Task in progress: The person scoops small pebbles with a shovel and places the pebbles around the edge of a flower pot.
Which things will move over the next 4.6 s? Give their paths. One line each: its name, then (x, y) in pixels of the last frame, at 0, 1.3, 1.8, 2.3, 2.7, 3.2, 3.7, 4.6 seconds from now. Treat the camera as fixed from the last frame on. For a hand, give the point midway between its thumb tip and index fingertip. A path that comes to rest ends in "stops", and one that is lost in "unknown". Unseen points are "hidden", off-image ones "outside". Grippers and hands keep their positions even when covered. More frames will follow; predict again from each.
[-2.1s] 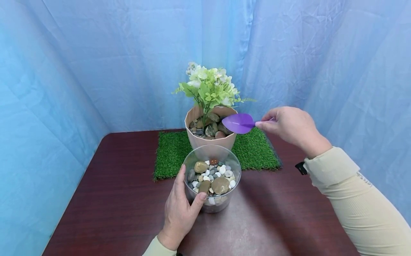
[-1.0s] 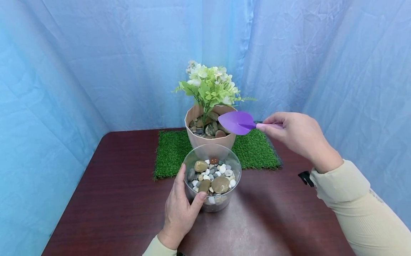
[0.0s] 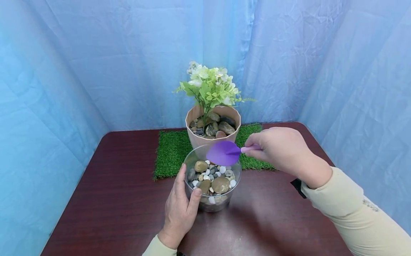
purple plastic shovel: (228, 153) (228, 165) (228, 166) (225, 170) (228, 170) (227, 173) (227, 171) (226, 175)
large round brown stone: (220, 185) (220, 185) (218, 186) (215, 190) (215, 189) (212, 191) (214, 190) (209, 190)
right hand: (247, 153) (246, 159) (247, 159) (243, 164) (245, 165) (244, 166) (244, 164) (242, 166)

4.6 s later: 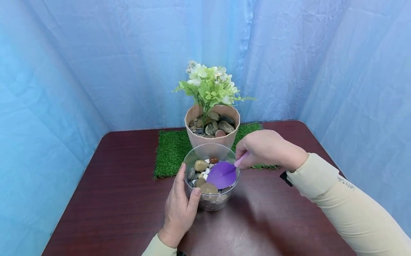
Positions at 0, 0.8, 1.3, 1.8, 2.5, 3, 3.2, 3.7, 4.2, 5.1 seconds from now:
purple plastic shovel: (225, 174) (220, 174) (216, 180) (215, 178) (216, 171) (218, 162) (218, 161) (222, 158) (226, 147) (232, 130)
large round brown stone: (209, 189) (201, 186) (201, 186) (200, 183) (198, 177) (201, 167) (202, 165) (205, 161) (208, 149) (216, 129)
right hand: (241, 165) (236, 167) (229, 173) (229, 172) (231, 166) (235, 158) (237, 158) (240, 155) (245, 145) (250, 131)

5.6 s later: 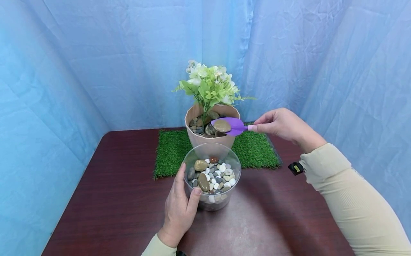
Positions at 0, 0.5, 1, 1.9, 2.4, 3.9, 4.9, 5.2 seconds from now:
purple plastic shovel: (235, 127) (232, 125) (228, 125) (224, 123) (226, 121) (223, 167) (218, 173) (218, 174)
large round brown stone: (222, 126) (219, 125) (216, 127) (200, 133) stops
right hand: (252, 129) (249, 126) (245, 125) (240, 121) (242, 122) (239, 164) (235, 169) (235, 169)

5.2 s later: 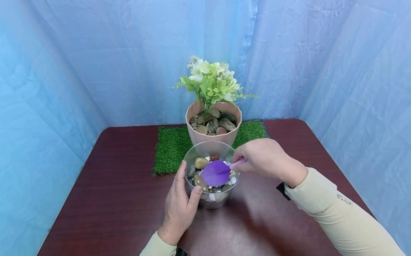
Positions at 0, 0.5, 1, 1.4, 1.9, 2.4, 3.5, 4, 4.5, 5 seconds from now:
purple plastic shovel: (219, 172) (214, 174) (214, 175) (214, 175) (215, 174) (215, 180) (213, 170) (213, 171) (215, 169) (221, 157)
oblong brown stone: (200, 183) (196, 183) (196, 183) (195, 182) (195, 182) (195, 182) (193, 176) (193, 176) (195, 174) (200, 161)
right hand: (236, 168) (232, 169) (231, 170) (231, 170) (232, 169) (232, 175) (230, 168) (230, 169) (232, 167) (240, 157)

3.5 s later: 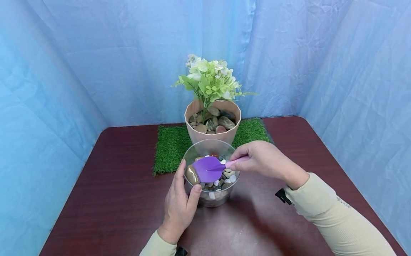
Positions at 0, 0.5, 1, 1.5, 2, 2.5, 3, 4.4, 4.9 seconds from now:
purple plastic shovel: (213, 169) (213, 169) (214, 168) (220, 156) (229, 141) (235, 136) (236, 135) (236, 125) (236, 124)
oblong brown stone: (193, 175) (193, 175) (194, 172) (199, 159) (208, 142) (215, 135) (217, 133) (217, 124) (217, 124)
right hand: (229, 166) (229, 167) (231, 165) (240, 155) (248, 142) (253, 137) (254, 136) (252, 127) (253, 125)

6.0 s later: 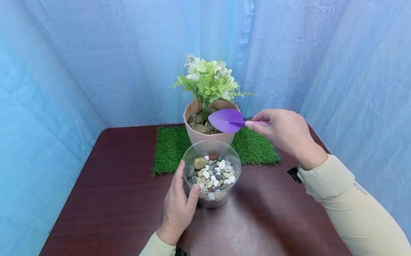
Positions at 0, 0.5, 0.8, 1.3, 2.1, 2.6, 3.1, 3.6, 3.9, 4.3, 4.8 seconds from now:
purple plastic shovel: (231, 122) (223, 147) (224, 154) (222, 161) (220, 165) (218, 164) (210, 164) stops
yellowish tan stone: (200, 163) (200, 163) (200, 163) (200, 163) (200, 163) (197, 162) (192, 168) stops
right hand: (249, 125) (242, 148) (242, 154) (239, 161) (238, 165) (234, 163) (224, 163) (226, 165) (227, 164) stops

